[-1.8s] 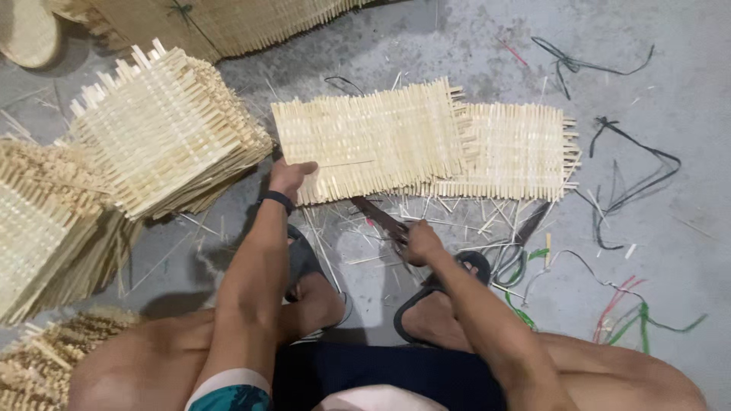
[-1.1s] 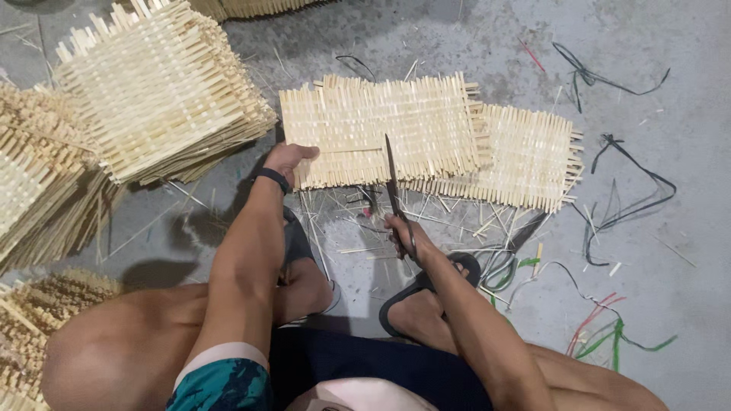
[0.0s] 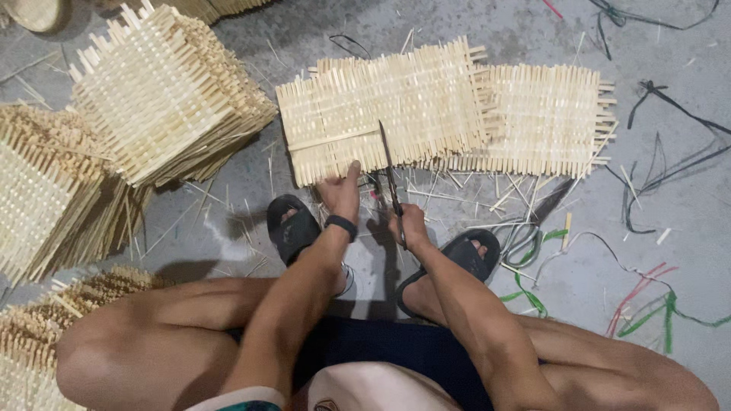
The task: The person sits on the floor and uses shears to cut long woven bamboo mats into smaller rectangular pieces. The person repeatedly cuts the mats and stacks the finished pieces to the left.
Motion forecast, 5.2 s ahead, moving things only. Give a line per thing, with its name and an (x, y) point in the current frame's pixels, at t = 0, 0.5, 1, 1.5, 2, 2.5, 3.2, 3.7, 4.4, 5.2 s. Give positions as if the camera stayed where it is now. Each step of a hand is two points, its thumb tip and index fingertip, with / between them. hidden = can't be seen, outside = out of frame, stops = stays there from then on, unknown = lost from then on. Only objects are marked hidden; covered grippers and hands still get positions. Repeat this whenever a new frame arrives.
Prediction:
large black shears: (391, 185) (393, 180) (397, 181) (400, 169) (405, 162) (406, 167) (389, 201) (365, 192) stops
thin bamboo measuring stick: (333, 139) (336, 152) (340, 157) (347, 147) (350, 150) (351, 147) (334, 118) (387, 121) (535, 127) (488, 128)
medium woven bamboo mat: (386, 114) (376, 120) (370, 122) (368, 136) (386, 143) (387, 149) (459, 152) (459, 152) (409, 139) (426, 143)
square woven bamboo piece: hidden hidden hidden hidden hidden hidden (347, 137) (396, 153) (479, 148) (436, 133)
left hand: (353, 163)/(338, 170) (360, 164)/(362, 163) (368, 172)/(367, 171) (372, 174)/(371, 170) (372, 178)/(374, 175) (376, 184)/(378, 181) (367, 173)/(369, 167) (416, 197)/(408, 190) (405, 198)/(402, 192) (407, 161)/(402, 156)
right hand: (393, 215)/(396, 222) (385, 197)/(388, 215) (390, 197)/(394, 209) (392, 198)/(394, 205) (400, 179)/(399, 195) (400, 194)/(402, 194) (376, 217)/(396, 209) (426, 142)/(434, 134) (505, 161)/(508, 159) (499, 142)/(504, 132)

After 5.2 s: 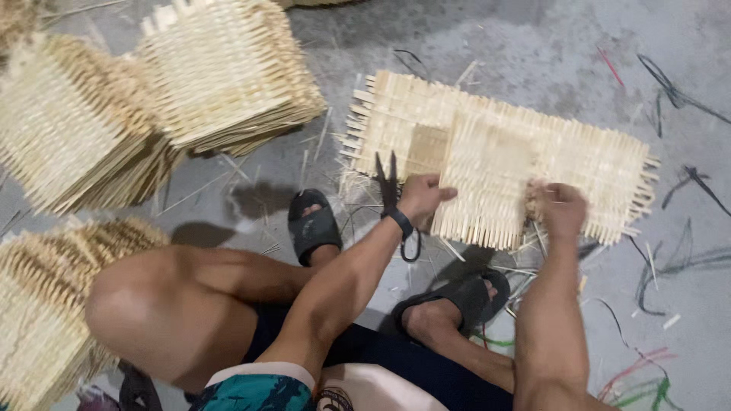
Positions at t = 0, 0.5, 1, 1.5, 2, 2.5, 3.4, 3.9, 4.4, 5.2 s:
large black shears: (391, 200) (391, 200) (391, 200) (398, 221) (397, 245) (397, 245) (397, 245) (397, 245) (397, 245) (448, 269)
thin bamboo measuring stick: (537, 177) (559, 169) (470, 159) (381, 213) (453, 183) (511, 208) (415, 164) (387, 165) (397, 168) (407, 170)
medium woven bamboo mat: (485, 185) (170, 53) (211, 87) stops
square woven bamboo piece: (489, 171) (177, 47) (211, 87) stops
long woven bamboo mat: (508, 143) (508, 143) (508, 143) (508, 143) (493, 148) (490, 133) (489, 154) (497, 155) (497, 158) (499, 171)
left hand: (452, 191)/(447, 184) (205, 88)/(209, 86) (313, 129)/(314, 140) (369, 154)/(363, 156) (377, 147)/(367, 148) (406, 158)/(403, 151) (371, 160)/(363, 161) (371, 163)/(370, 161) (379, 164)/(373, 167) (373, 161)/(365, 153)
right hand: (544, 194)/(552, 185) (544, 159)/(539, 165) (463, 179)/(463, 191) (393, 240)/(407, 222) (434, 204)/(434, 219) (503, 186)/(481, 196) (440, 183)/(441, 179) (403, 165)/(405, 163) (406, 183)/(411, 180) (442, 276)/(437, 292)

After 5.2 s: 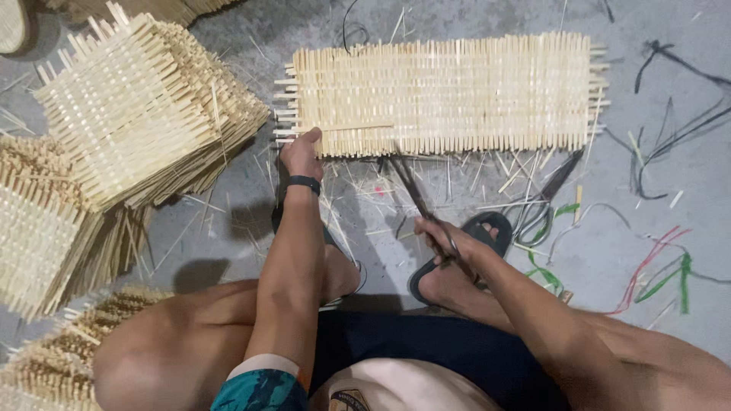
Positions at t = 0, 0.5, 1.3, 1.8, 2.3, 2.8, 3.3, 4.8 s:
large black shears: (426, 212) (399, 174) (395, 166) (399, 151) (394, 142) (396, 140) (398, 129) (365, 189)
thin bamboo measuring stick: (355, 128) (358, 133) (342, 139) (344, 140) (342, 129) (341, 125) (346, 120) (366, 36)
long woven bamboo mat: (443, 97) (449, 97) (450, 100) (450, 99) (447, 100) (445, 96) (449, 103) (482, 99)
left hand: (317, 130)/(308, 125) (319, 136)/(309, 127) (358, 145)/(356, 145) (360, 149)/(357, 150) (360, 153)/(357, 152) (357, 153)/(358, 150) (361, 156)/(363, 152) (365, 138)/(360, 134)
right hand: (418, 219)/(423, 238) (388, 188)/(390, 205) (387, 180)/(394, 203) (388, 171)/(389, 188) (391, 166)/(395, 173) (386, 165)/(394, 173) (395, 149)/(400, 161) (396, 174)/(404, 170)

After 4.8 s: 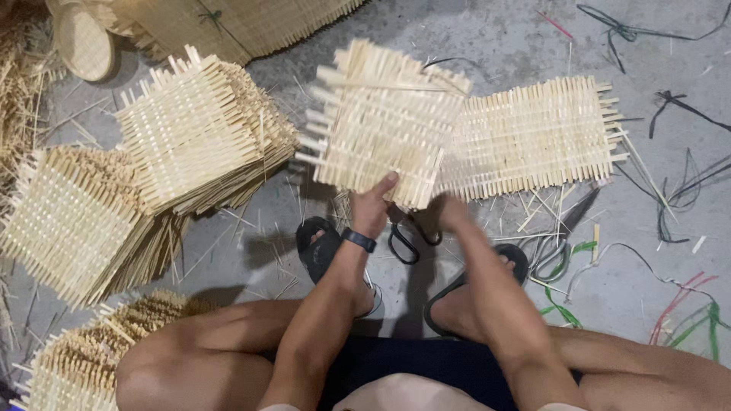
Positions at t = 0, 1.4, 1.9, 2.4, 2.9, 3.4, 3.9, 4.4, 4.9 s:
large black shears: (407, 228) (407, 228) (407, 228) (407, 228) (407, 228) (407, 228) (407, 228) (398, 224) (430, 250)
thin bamboo measuring stick: (394, 87) (455, 78) (430, 117) (453, 161) (462, 152) (397, 171) (386, 174) (414, 152) (384, 155)
long woven bamboo mat: (528, 139) (528, 139) (528, 139) (507, 138) (508, 136) (454, 154) (453, 155) (448, 133) (419, 138)
fringed square woven bamboo piece: (386, 126) (250, 87) (175, 134) stops
left hand: (392, 176)/(387, 172) (202, 136)/(184, 127) (122, 157)/(69, 145) (422, 177)/(406, 171) (432, 174)/(423, 164) (374, 181)/(371, 164) (379, 183)/(375, 164) (377, 154)/(372, 138) (345, 156)/(343, 143)
right hand: (421, 209)/(429, 206) (474, 100)/(472, 102) (455, 130)/(457, 131) (480, 163)/(483, 159) (475, 165)/(474, 160) (412, 176)/(410, 171) (406, 179)/(406, 174) (410, 235)/(425, 226) (432, 280)/(444, 277)

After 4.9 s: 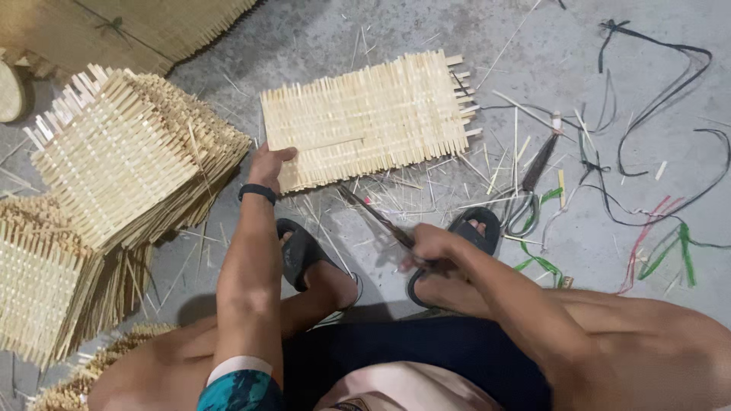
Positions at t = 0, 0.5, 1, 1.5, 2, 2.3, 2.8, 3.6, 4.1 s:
large black shears: (394, 231) (395, 241) (377, 196) (382, 196) (374, 192) (375, 189) (384, 187) (385, 181) (393, 169)
thin bamboo measuring stick: (329, 144) (325, 147) (319, 153) (325, 153) (336, 213) (314, 225) stops
long woven bamboo mat: (365, 120) (366, 122) (360, 128) (363, 128) (362, 124) (369, 123) (377, 137) (385, 143) (391, 147)
left hand: (294, 151)/(291, 138) (293, 151)/(292, 138) (292, 156)/(290, 144) (304, 162)/(288, 145) (327, 221)/(323, 219) (339, 172)/(344, 175) (357, 175)/(359, 177) (361, 184)/(362, 183) (362, 186)/(362, 186)
right hand: (400, 260)/(413, 255) (394, 263)/(395, 265) (371, 218)/(382, 233) (387, 216)/(387, 228) (373, 213)/(381, 229) (374, 214)/(379, 225) (379, 207)/(385, 222) (380, 205)/(384, 210) (389, 183)/(389, 203)

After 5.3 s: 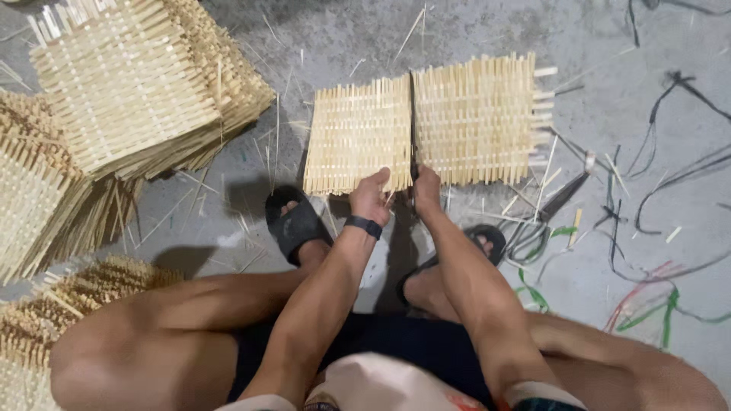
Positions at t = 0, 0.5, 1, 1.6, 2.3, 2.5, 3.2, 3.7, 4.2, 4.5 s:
large black shears: (413, 148) (402, 142) (409, 140) (415, 139) (414, 137) (411, 139) (391, 193) stops
long woven bamboo mat: (425, 128) (448, 130) (447, 132) (440, 128) (487, 127) stops
square woven bamboo piece: hidden hidden hidden hidden (350, 124) (345, 130) (353, 91) (361, 95) (364, 101) (377, 104)
left hand: (384, 167)/(381, 168) (380, 172)/(380, 172) (383, 170)/(387, 168) (388, 174)/(389, 171) (377, 160)/(378, 161) (369, 161)/(368, 163) (369, 162)/(370, 156) (374, 165)/(373, 156) (378, 176)/(377, 164) (381, 170)/(380, 157)
right hand: (420, 168)/(408, 175) (413, 159)/(409, 162) (404, 160)/(403, 161) (411, 159)/(413, 162) (406, 161)/(399, 173) (401, 159)/(399, 168) (405, 95)/(423, 48) (412, 99)/(436, 51) (419, 99)/(438, 69) (418, 96)/(443, 68)

